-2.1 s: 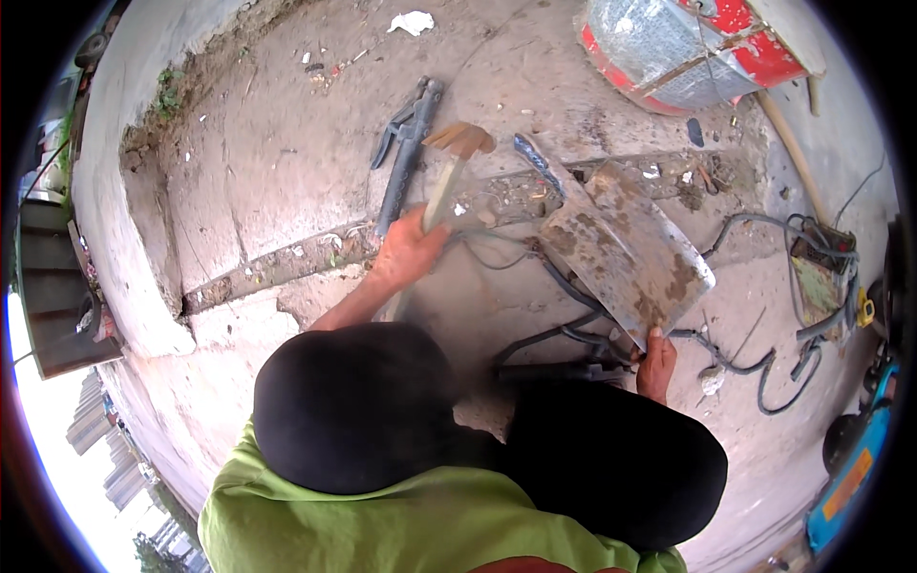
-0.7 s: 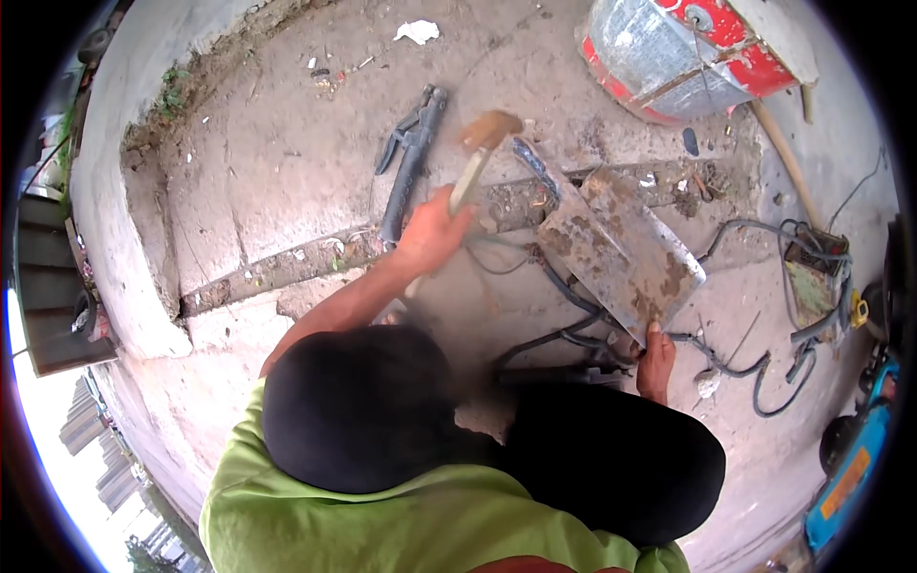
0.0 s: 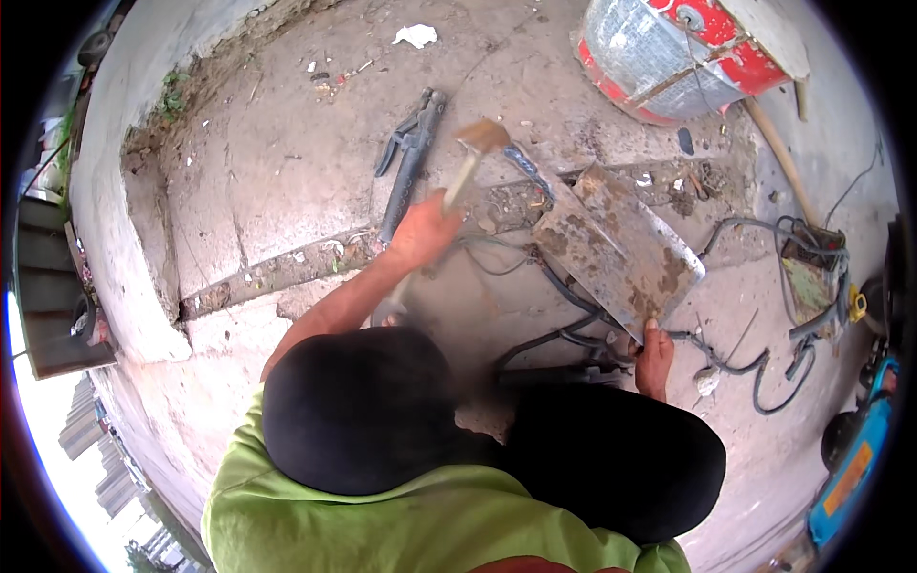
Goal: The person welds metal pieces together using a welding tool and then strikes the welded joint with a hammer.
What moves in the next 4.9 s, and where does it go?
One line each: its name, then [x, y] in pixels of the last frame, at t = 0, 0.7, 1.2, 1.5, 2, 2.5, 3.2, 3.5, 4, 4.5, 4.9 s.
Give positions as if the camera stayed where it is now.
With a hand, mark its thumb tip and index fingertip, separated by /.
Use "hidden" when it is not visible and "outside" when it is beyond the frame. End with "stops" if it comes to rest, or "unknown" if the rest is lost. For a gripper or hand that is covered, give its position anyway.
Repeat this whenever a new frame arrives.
claw hammer with pale handle: [461, 180] [463, 183] [454, 166] [461, 164] [459, 172] [463, 176] [462, 176] [442, 182] [438, 221] stops
rusty shovel blade: [616, 249] [614, 249] [615, 246] [616, 242] [612, 243] [612, 243] [612, 241] [611, 237] [606, 233] stops
left hand: [460, 208]/[447, 199] [465, 206]/[450, 194] [459, 202]/[446, 189] [464, 202]/[448, 191] [461, 205]/[448, 195] [462, 208]/[450, 202] [462, 201]/[449, 193] [449, 216]/[441, 222] [446, 252]/[439, 255] stops
right hand: [654, 320]/[635, 338] [653, 318]/[634, 339] [654, 315]/[635, 338] [656, 316]/[636, 339] [651, 313]/[634, 337] [647, 313]/[634, 333] [644, 312]/[632, 332] [642, 312]/[634, 333] [614, 326]/[628, 321] [604, 304]/[607, 291] [606, 293]/[605, 285]

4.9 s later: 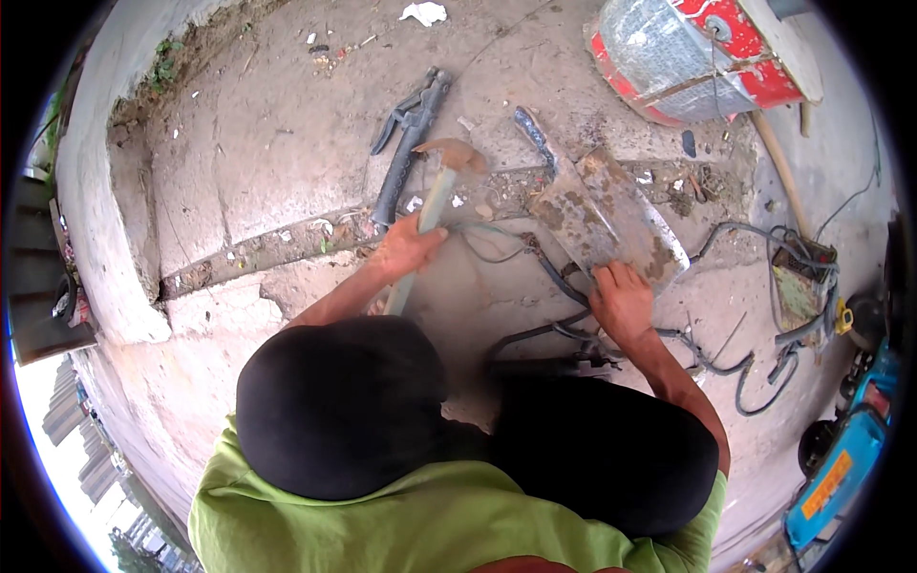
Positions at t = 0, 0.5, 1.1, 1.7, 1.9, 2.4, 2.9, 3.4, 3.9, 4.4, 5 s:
claw hammer with pale handle: [436, 202] [468, 166] [492, 152] [489, 174] [481, 156] [484, 179] [476, 168] [479, 175] [481, 169] [484, 192] [484, 184]
rusty shovel blade: [606, 222] [600, 229] [598, 217] [594, 213] [594, 215] [596, 212] [597, 209] [595, 207] [594, 202] stops
left hand: [443, 232]/[435, 237] [459, 206]/[447, 192] [477, 183]/[461, 172] [469, 196]/[454, 182] [469, 192]/[455, 177] [465, 201]/[451, 189] [462, 199]/[445, 188] [463, 200]/[449, 190] [465, 203]/[452, 191] [469, 215]/[457, 201] [471, 212]/[458, 203]
right hand: [602, 286]/[601, 278] [630, 301]/[628, 283] [636, 277]/[632, 260] stops

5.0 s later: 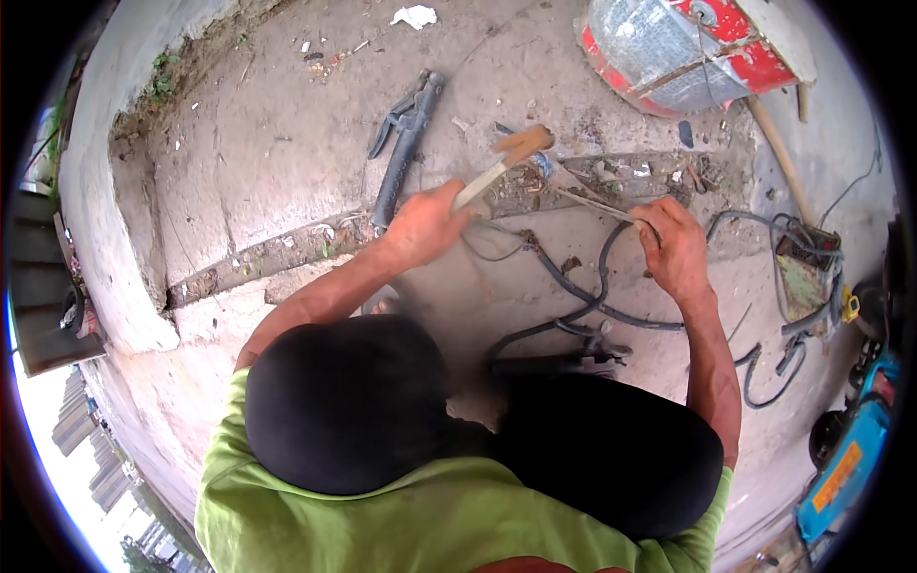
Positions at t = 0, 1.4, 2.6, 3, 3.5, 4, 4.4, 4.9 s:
claw hammer with pale handle: [481, 183] [428, 223] [425, 227] [424, 229] [423, 229] [411, 238] [375, 294] [372, 292]
rusty shovel blade: [595, 193] [636, 197] [617, 207] [617, 197] stops
left hand: [469, 212]/[456, 203] [425, 256]/[420, 256] [427, 257]/[420, 256] [428, 260]/[421, 261] [426, 260]/[418, 262] [412, 273]/[410, 272] [375, 316]/[373, 310] [345, 306]/[341, 296]
right hand: [646, 226]/[641, 215] [708, 193]/[699, 198] [671, 189]/[664, 195] [669, 176]/[670, 184] [662, 177]/[668, 170] [647, 217]/[653, 213] [607, 289]/[625, 303] [595, 350]/[605, 345]

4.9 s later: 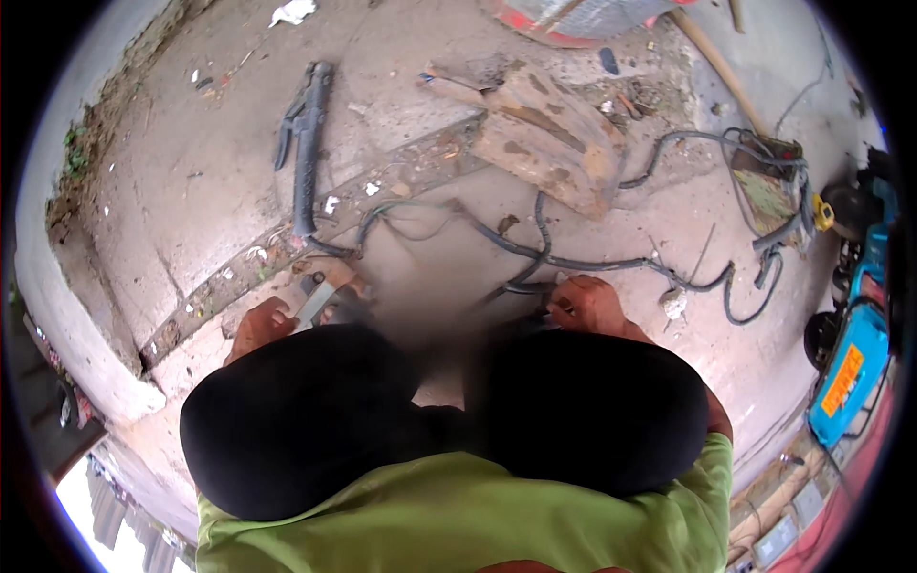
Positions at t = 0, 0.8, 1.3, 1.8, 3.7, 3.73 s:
dark gray metal bar: [506, 332] [500, 334] [494, 335] [518, 318] [478, 236] [478, 235]
black welding cable: [547, 261] [547, 261] [547, 261] [547, 261] [528, 252] [532, 251]
left hand: [294, 325]/[288, 315] [412, 189]/[399, 162] [508, 323]/[507, 289] [510, 338]/[509, 291] [487, 270]/[465, 243] [488, 266]/[465, 240]
right hand: [554, 305]/[564, 298] [541, 340]/[535, 319] [538, 324]/[533, 309] [540, 332]/[532, 306] [547, 279]/[546, 260] [551, 271]/[551, 252]

